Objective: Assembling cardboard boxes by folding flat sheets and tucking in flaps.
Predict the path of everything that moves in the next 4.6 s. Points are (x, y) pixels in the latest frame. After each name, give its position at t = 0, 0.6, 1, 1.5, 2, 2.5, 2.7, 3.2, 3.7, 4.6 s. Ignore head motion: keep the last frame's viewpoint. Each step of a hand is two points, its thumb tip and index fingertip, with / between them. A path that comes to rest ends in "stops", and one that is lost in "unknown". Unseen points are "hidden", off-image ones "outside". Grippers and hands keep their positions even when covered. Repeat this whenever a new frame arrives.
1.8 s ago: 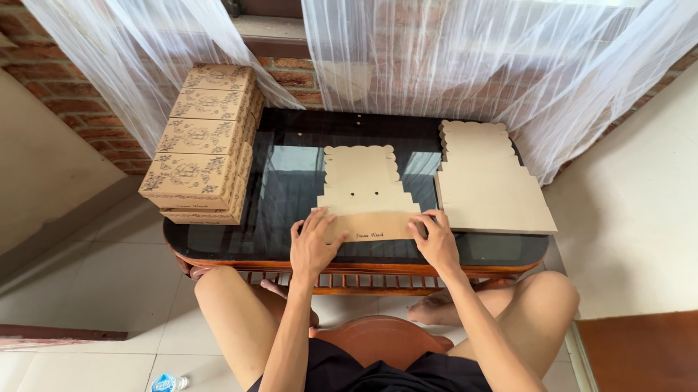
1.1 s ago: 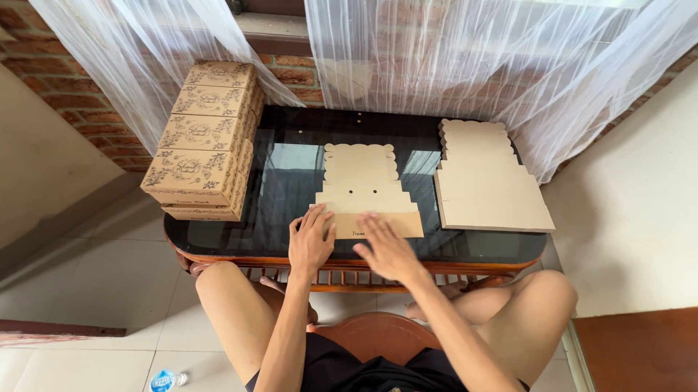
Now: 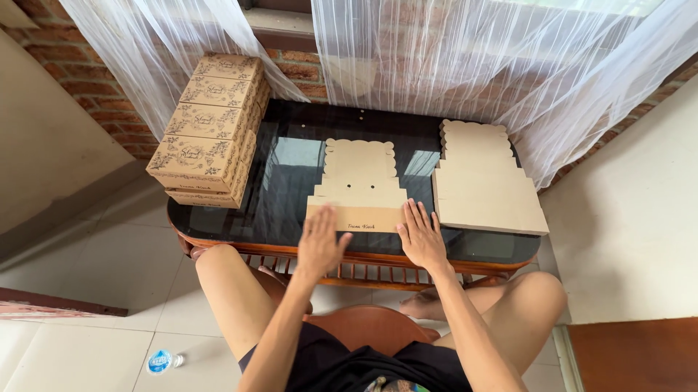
scalloped cardboard box sheet: (359, 194) (361, 196) (365, 205) (364, 205) (371, 213) stops
left hand: (353, 235)/(335, 210) (352, 244)/(330, 214) (348, 259)/(338, 232) (339, 240)/(338, 231) (334, 223)/(331, 223) (347, 228)/(335, 212) (348, 230)/(335, 213) (331, 227)/(335, 213) (345, 230)/(340, 212) (334, 229)/(323, 207)
right hand: (397, 225)/(404, 206) (392, 232)/(403, 210) (390, 251)/(397, 216) (403, 239)/(399, 218) (429, 218)/(432, 222) (412, 223)/(418, 212) (401, 223)/(400, 210) (350, 236)/(352, 215) (394, 218)/(397, 201) (393, 220)/(396, 202)

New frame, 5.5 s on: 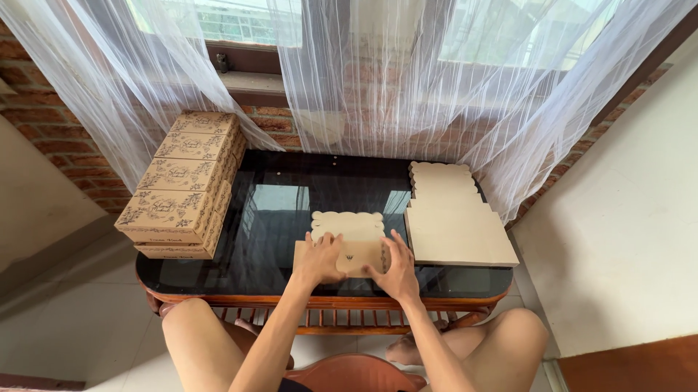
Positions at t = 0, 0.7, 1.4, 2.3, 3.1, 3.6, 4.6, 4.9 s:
scalloped cardboard box sheet: (349, 248) (343, 244) (341, 232) (336, 242) (335, 246) (339, 247) (333, 251) (334, 253)
left hand: (350, 277)/(340, 237) (347, 284)/(343, 262) (334, 267)/(340, 266) (359, 273)/(342, 264) (347, 253)/(338, 249) (345, 249)/(337, 251) (341, 220)/(335, 215) (358, 210)/(348, 197)
right hand: (362, 264)/(380, 240) (393, 252)/(390, 243) (402, 252)/(392, 243) (382, 253)/(381, 248) (343, 211)/(346, 188) (340, 209)/(342, 183) (340, 220)/(348, 199) (341, 229)/(348, 198)

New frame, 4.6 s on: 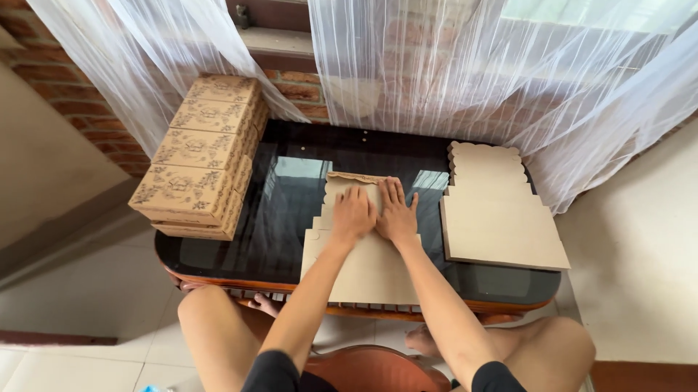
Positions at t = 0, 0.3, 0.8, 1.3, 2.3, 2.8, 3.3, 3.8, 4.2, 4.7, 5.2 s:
left hand: (371, 206)/(364, 199) (391, 196)/(380, 180) (346, 196)/(338, 177) (346, 197)/(337, 177) (336, 227)/(326, 203) (336, 226)/(325, 202) (336, 227)/(310, 189) (344, 227)/(336, 226) (338, 230)/(339, 213) (333, 223)/(339, 212) (332, 224)/(338, 214)
right hand: (369, 206)/(379, 182) (370, 215)/(379, 181) (366, 202)/(378, 181) (377, 191)/(379, 176) (378, 181)/(381, 176) (376, 187)/(383, 176) (382, 191)/(386, 189) (381, 241)/(379, 231) (352, 242)/(353, 222) (358, 232)/(368, 212) (383, 232)/(392, 211)

